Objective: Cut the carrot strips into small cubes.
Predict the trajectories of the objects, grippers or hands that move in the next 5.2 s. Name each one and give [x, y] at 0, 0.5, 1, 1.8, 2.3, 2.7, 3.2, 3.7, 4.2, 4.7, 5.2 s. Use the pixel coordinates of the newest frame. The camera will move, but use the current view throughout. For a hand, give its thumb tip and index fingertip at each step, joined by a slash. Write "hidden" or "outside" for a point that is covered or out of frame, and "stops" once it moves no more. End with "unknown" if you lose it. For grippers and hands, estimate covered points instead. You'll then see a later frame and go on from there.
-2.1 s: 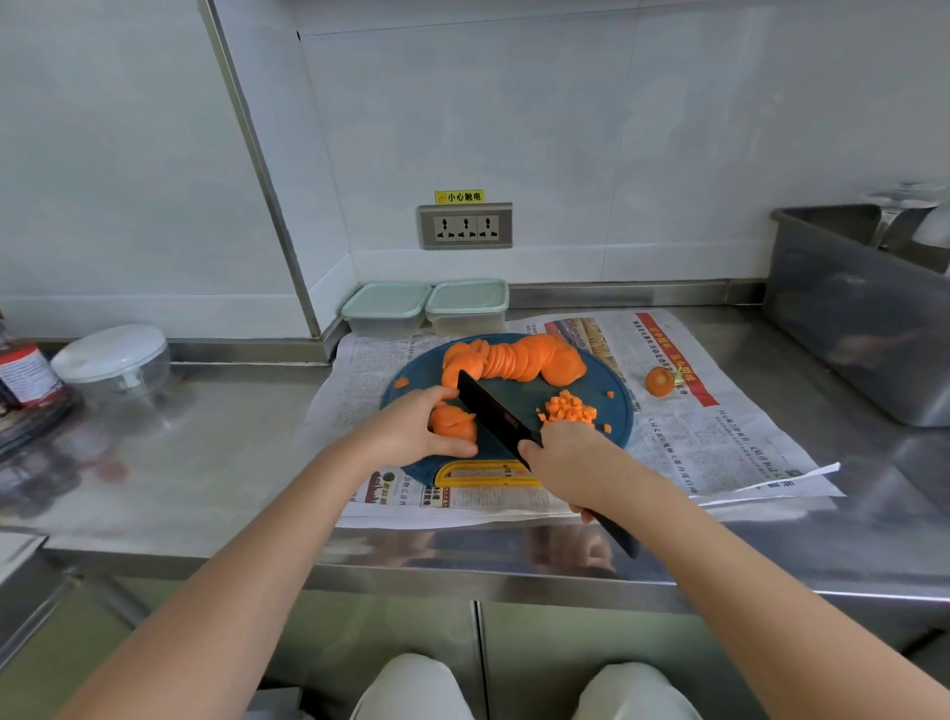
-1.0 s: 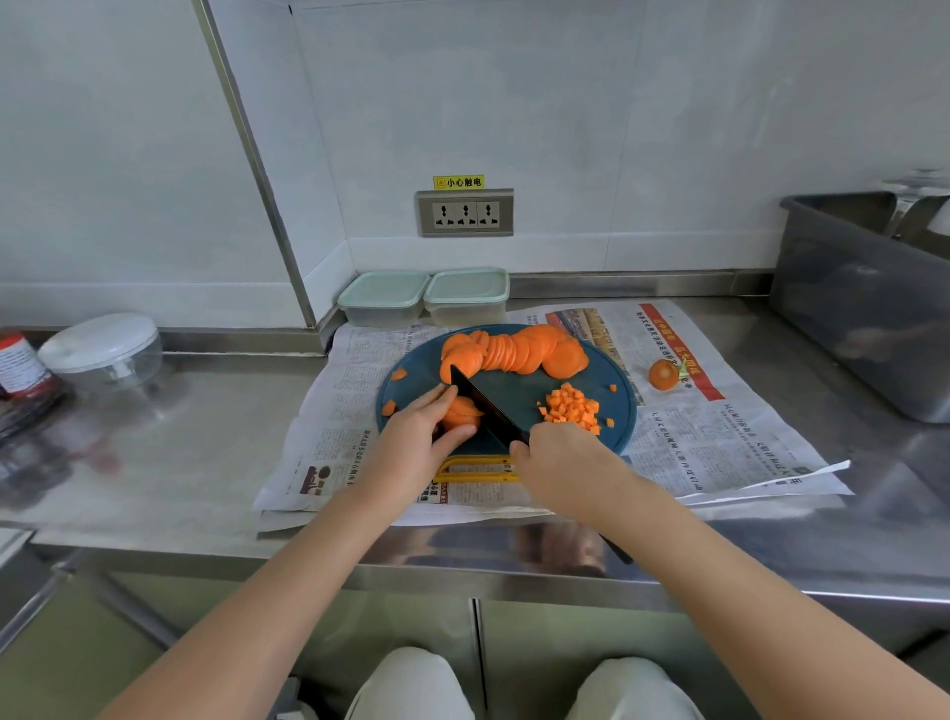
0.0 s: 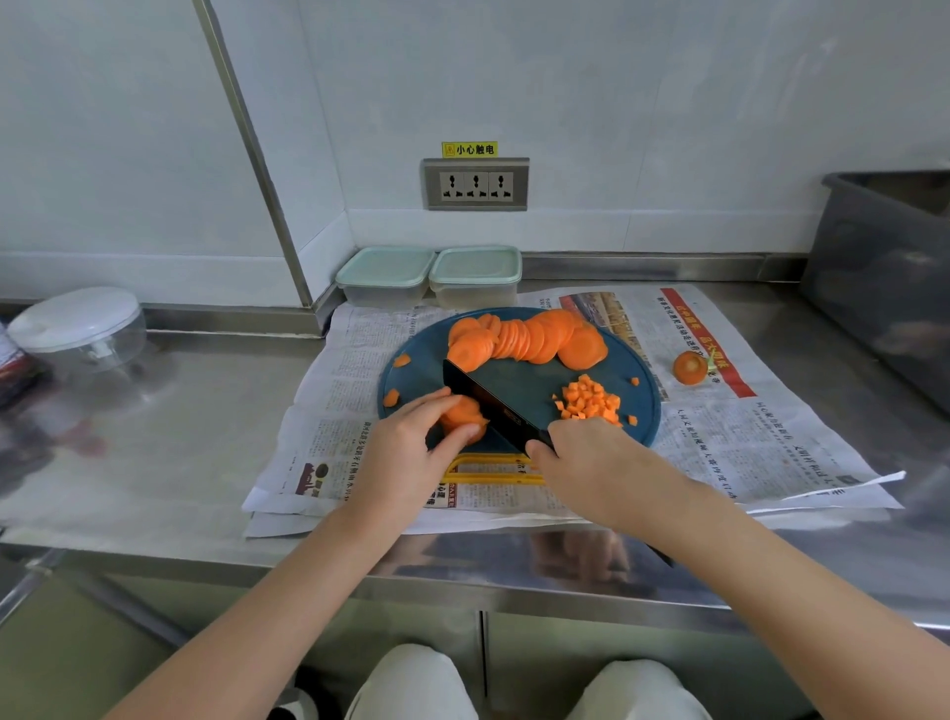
black kitchen knife: [520, 432] [518, 431] [523, 426] [516, 415] [524, 417] [518, 425] [527, 412] [522, 415] [511, 425] [503, 419] [513, 410]
left hand: [474, 429]/[463, 396] [473, 441]/[465, 399] [469, 429]/[465, 400] [468, 434]/[466, 401] [467, 434]/[465, 400] [474, 429]/[465, 401] [465, 429]/[464, 398] [463, 430]/[463, 397] [467, 429]/[465, 399] [461, 428]/[461, 397] [467, 435]/[461, 417]
right hand: [528, 436]/[559, 469] [527, 436]/[558, 468] [531, 429]/[566, 463] [526, 415]/[558, 439] [526, 418]/[558, 447] [527, 427]/[553, 452] [538, 418]/[567, 446] [532, 420]/[556, 447] [515, 429]/[542, 454] [510, 425]/[537, 450] [524, 415]/[556, 442]

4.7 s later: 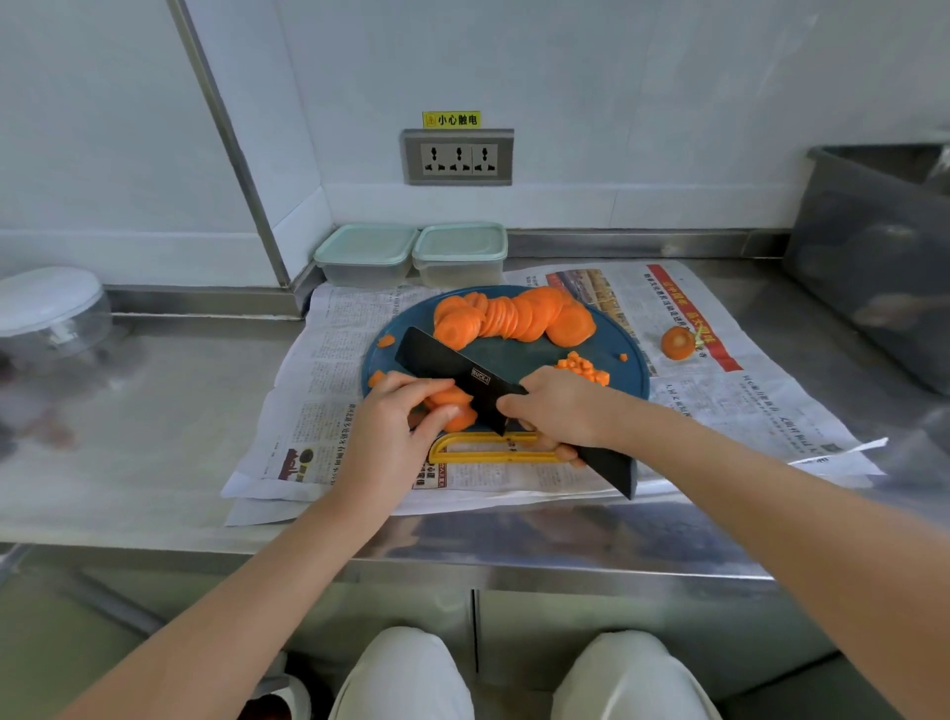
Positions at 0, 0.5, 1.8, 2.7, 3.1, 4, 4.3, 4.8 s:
black kitchen knife: [493, 396] [504, 386] [484, 406] [504, 394] [503, 393] [482, 404] [472, 399] [480, 403]
left hand: [450, 407]/[449, 375] [456, 413]/[449, 396] [468, 426]/[452, 389] [467, 421]/[455, 392] [463, 416]/[458, 392] [459, 415]/[454, 385] [463, 422]/[455, 384] [462, 425]/[452, 384]
right hand: [501, 402]/[529, 426] [515, 390]/[549, 417] [493, 401]/[513, 431] [514, 397]/[537, 423] [511, 398]/[535, 427] [493, 415]/[512, 435] [483, 404]/[503, 426] [487, 406]/[512, 432]

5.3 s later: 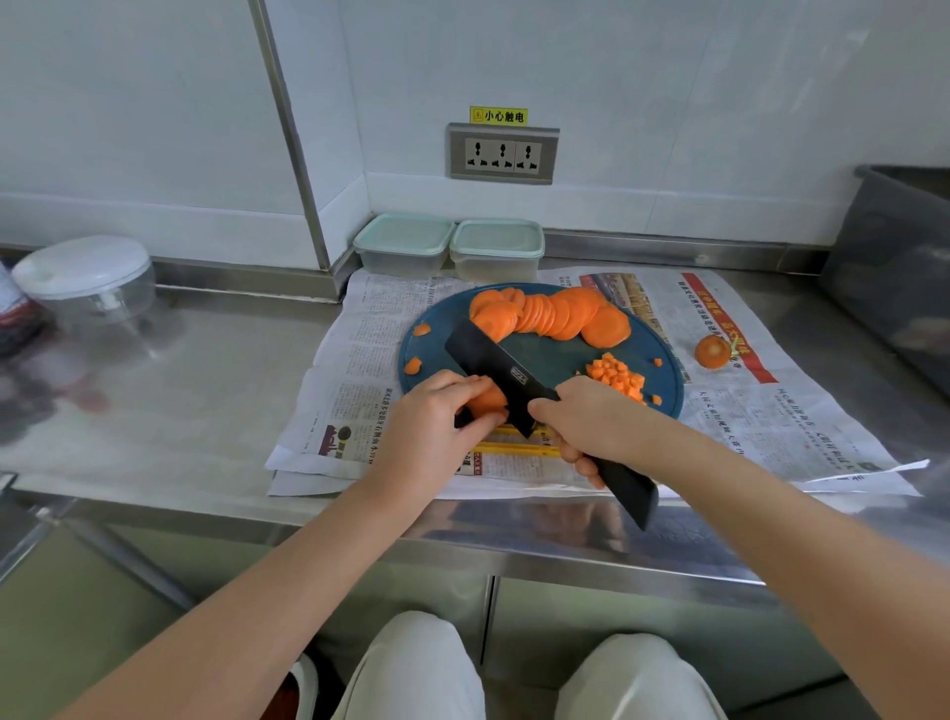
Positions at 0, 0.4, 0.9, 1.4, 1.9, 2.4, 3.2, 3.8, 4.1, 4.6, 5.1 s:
black kitchen knife: [525, 399] [541, 392] [543, 386] [538, 391] [553, 380] [542, 408] [573, 399] [585, 389] [587, 384] [591, 383] [574, 390]
small stack of carrot slices: [487, 401] [489, 400] [486, 401] [488, 404] [480, 398] [471, 397] [464, 394] [469, 399] [469, 399] [474, 406] [476, 393]
pile of carrot strips: hidden hidden hidden hidden [515, 394] [515, 394] [515, 394] [534, 389] [545, 387] [546, 387] [531, 381]
left hand: [499, 416]/[491, 376] [501, 417]/[493, 374] [504, 415]/[492, 374] [499, 423]/[488, 386] [492, 420]/[480, 382] [481, 405]/[470, 367] [487, 397]/[471, 369] [513, 393]/[511, 379] [524, 396]/[512, 381] [532, 382]/[500, 393] [498, 409]/[501, 398]
right hand: [533, 409]/[553, 434] [548, 397]/[569, 422] [546, 393]/[568, 418] [547, 404]/[562, 428] [561, 387]/[576, 415] [552, 406]/[571, 440] [579, 399]/[599, 434] [589, 393]/[608, 426] [592, 388]/[614, 422] [595, 385]/[614, 419] [572, 392]/[595, 428]

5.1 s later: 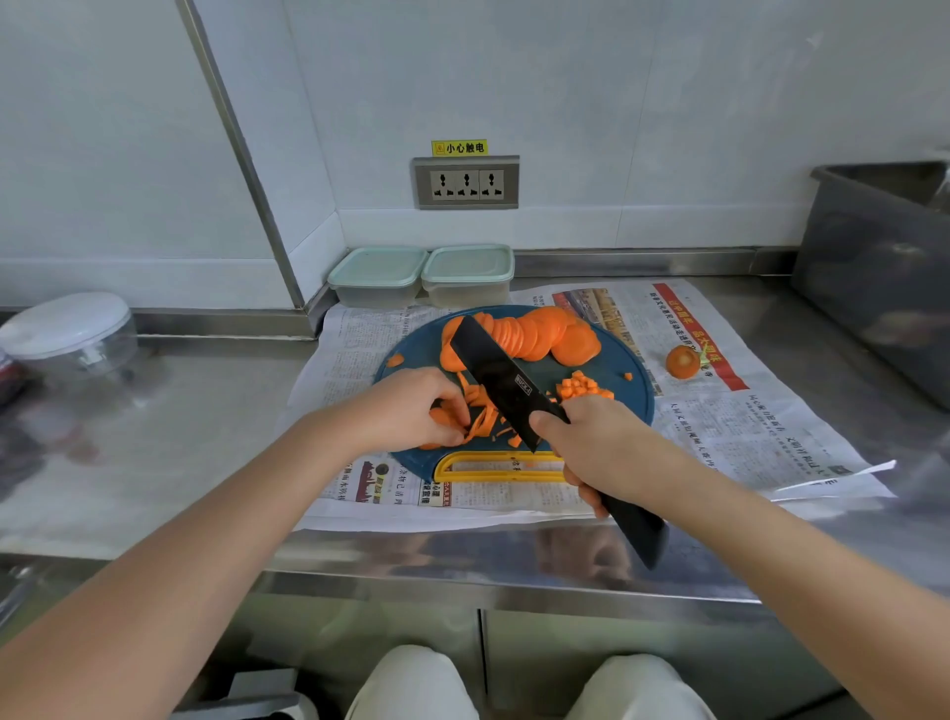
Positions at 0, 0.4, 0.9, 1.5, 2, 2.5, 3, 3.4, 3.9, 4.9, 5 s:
black kitchen knife: [534, 414] [494, 440] [510, 424] [522, 396] [530, 389] [541, 376] [513, 445] [525, 437] [526, 437] [506, 431] [502, 431]
small stack of carrot slices: [444, 423] [434, 419] [424, 421] [426, 426] [426, 426] [426, 426] [436, 423] [439, 420] [436, 417] [430, 412] [430, 412]
left hand: [467, 437]/[470, 425] [456, 431]/[463, 415] [446, 425]/[450, 404] [488, 366]/[491, 372] [490, 356]/[501, 364] [435, 331]/[452, 341] [445, 425]/[453, 406] [448, 437]/[462, 394] [439, 426]/[469, 406] [428, 417]/[459, 393] [428, 414]/[456, 393]
right hand: [533, 417]/[557, 451] [497, 439]/[515, 480] [514, 423]/[528, 460] [522, 397]/[542, 437] [533, 394]/[549, 434] [534, 396]/[548, 438] [520, 447]/[536, 484] [527, 441]/[545, 483] [529, 442]/[546, 479] [507, 432]/[532, 461] [506, 431]/[532, 461]

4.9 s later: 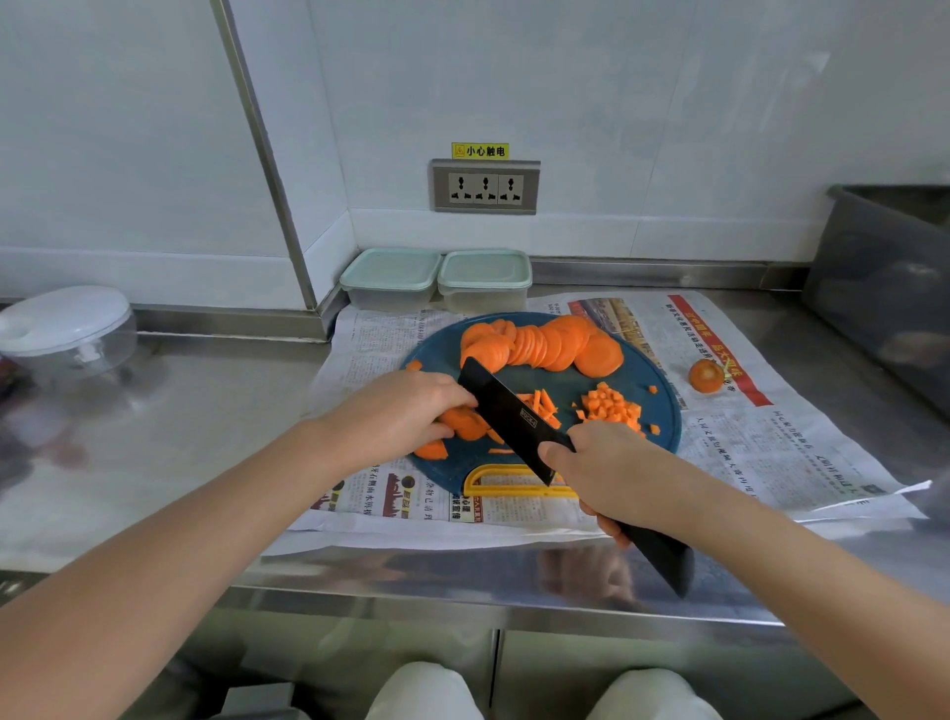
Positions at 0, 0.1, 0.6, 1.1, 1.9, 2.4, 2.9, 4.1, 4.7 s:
black kitchen knife: [542, 445] [538, 445] [530, 451] [523, 447] [519, 445] [533, 434] [545, 438] [557, 431] [565, 444]
small stack of carrot slices: [460, 423] [460, 424] [459, 428] [461, 434] [404, 421] [402, 411] [420, 430] [421, 439] [433, 451]
left hand: [454, 428]/[486, 403] [454, 425]/[482, 404] [462, 432]/[472, 424] [461, 441]/[480, 432] [434, 432]/[425, 387] [417, 411]/[404, 413] [435, 425]/[406, 413] [436, 418]/[422, 424] [443, 445]/[437, 446]
right hand: [544, 446]/[569, 477] [542, 446]/[571, 478] [535, 450]/[567, 484] [547, 439]/[549, 462] [527, 440]/[553, 484] [536, 432]/[558, 472] [550, 436]/[574, 475] [559, 431]/[587, 470] [567, 440]/[593, 477]

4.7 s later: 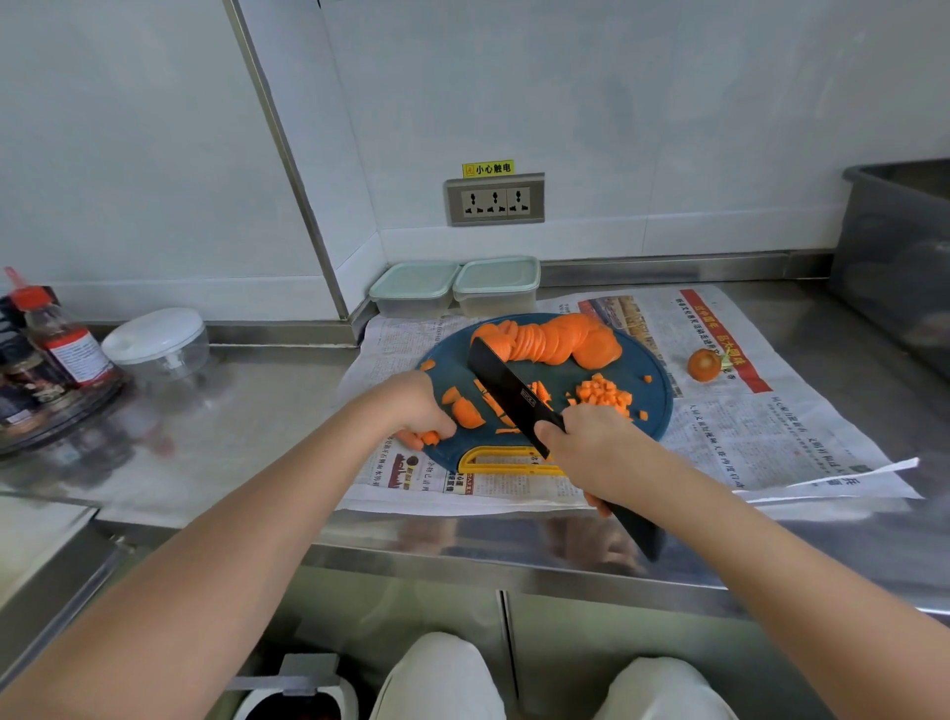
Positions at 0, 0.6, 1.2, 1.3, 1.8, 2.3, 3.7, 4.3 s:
black kitchen knife: [537, 422] [527, 439] [524, 444] [520, 443] [513, 436] [517, 435] [515, 418] [510, 414]
small stack of carrot slices: [429, 432] [466, 410] [472, 409] [473, 409] [472, 410] [475, 410] stops
left hand: [444, 429]/[436, 430] [477, 393]/[468, 394] [474, 401]/[459, 395] [472, 399]/[459, 394] [469, 398]/[454, 405] [475, 398]/[472, 408] [480, 403]/[475, 417] [479, 401]/[478, 415]
right hand: [541, 419]/[559, 450] [539, 438]/[554, 467] [529, 447]/[556, 478] [524, 450]/[547, 481] [516, 441]/[540, 470] [521, 433]/[541, 470] [523, 424]/[538, 448] [519, 425]/[530, 445]

